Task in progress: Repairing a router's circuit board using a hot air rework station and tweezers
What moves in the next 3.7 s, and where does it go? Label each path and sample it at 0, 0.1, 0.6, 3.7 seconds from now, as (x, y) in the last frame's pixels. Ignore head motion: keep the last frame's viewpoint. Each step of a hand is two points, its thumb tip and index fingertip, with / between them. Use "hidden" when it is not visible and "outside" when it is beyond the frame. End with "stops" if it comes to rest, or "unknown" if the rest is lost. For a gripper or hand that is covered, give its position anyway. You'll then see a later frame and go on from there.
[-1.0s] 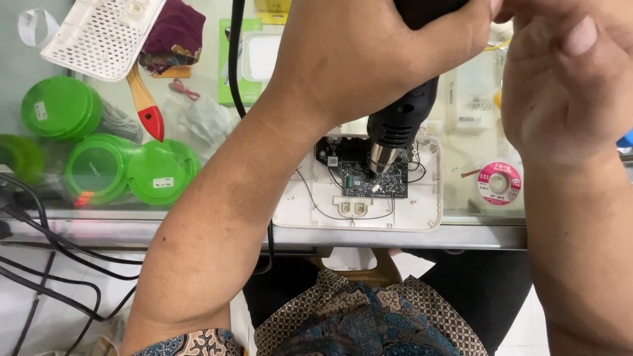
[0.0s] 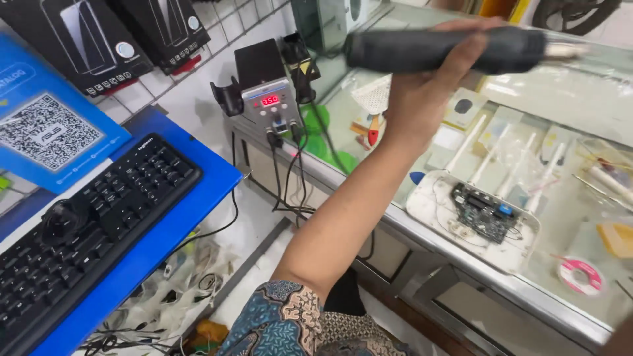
black hot air gun handpiece: (455, 50) (424, 94) (413, 157) (214, 91)
left hand: (476, 43)/(486, 30) (458, 93)/(445, 47) (451, 174)/(397, 122) unknown
right hand: (573, 242)/(546, 239) (554, 233)/(529, 240) (403, 210)/(374, 199) (223, 107)/(224, 131)

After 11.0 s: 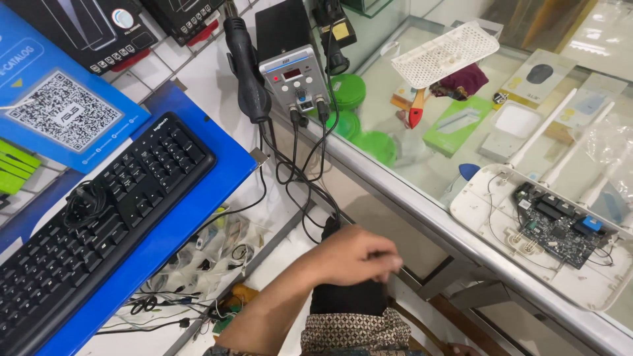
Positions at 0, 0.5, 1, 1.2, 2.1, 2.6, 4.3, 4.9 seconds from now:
flat metal spatula: hidden hidden hidden outside outside outside hidden (502, 201)

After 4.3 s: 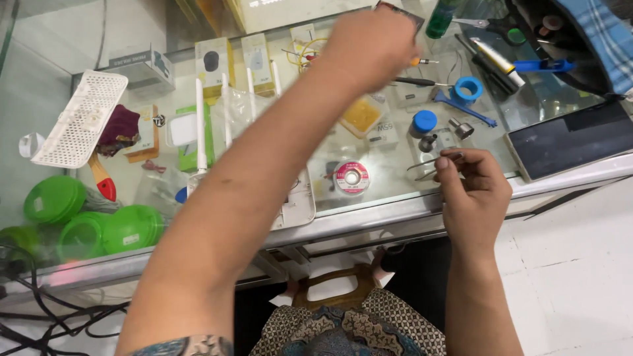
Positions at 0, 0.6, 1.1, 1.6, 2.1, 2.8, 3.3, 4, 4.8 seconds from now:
metal tweezers: (433, 166) (330, 209) (309, 210) (316, 195) (313, 184) (307, 197) stops
flat metal spatula: hidden (203, 209) (236, 223) (240, 227) (223, 232) (240, 230) stops
left hand: (415, 52)/(396, 55) (149, 208)/(179, 196) (230, 233)/(222, 218) (233, 235)/(229, 214) (214, 228)/(225, 215) (234, 228)/(235, 216) stops
right hand: (444, 158)/(449, 160) (341, 192)/(345, 192) (317, 214)/(312, 209) (322, 193)/(317, 177) (314, 194)/(319, 184) (309, 197)/(310, 190) (310, 199)/(312, 191) (307, 197)/(309, 189) (304, 193)/(307, 188)

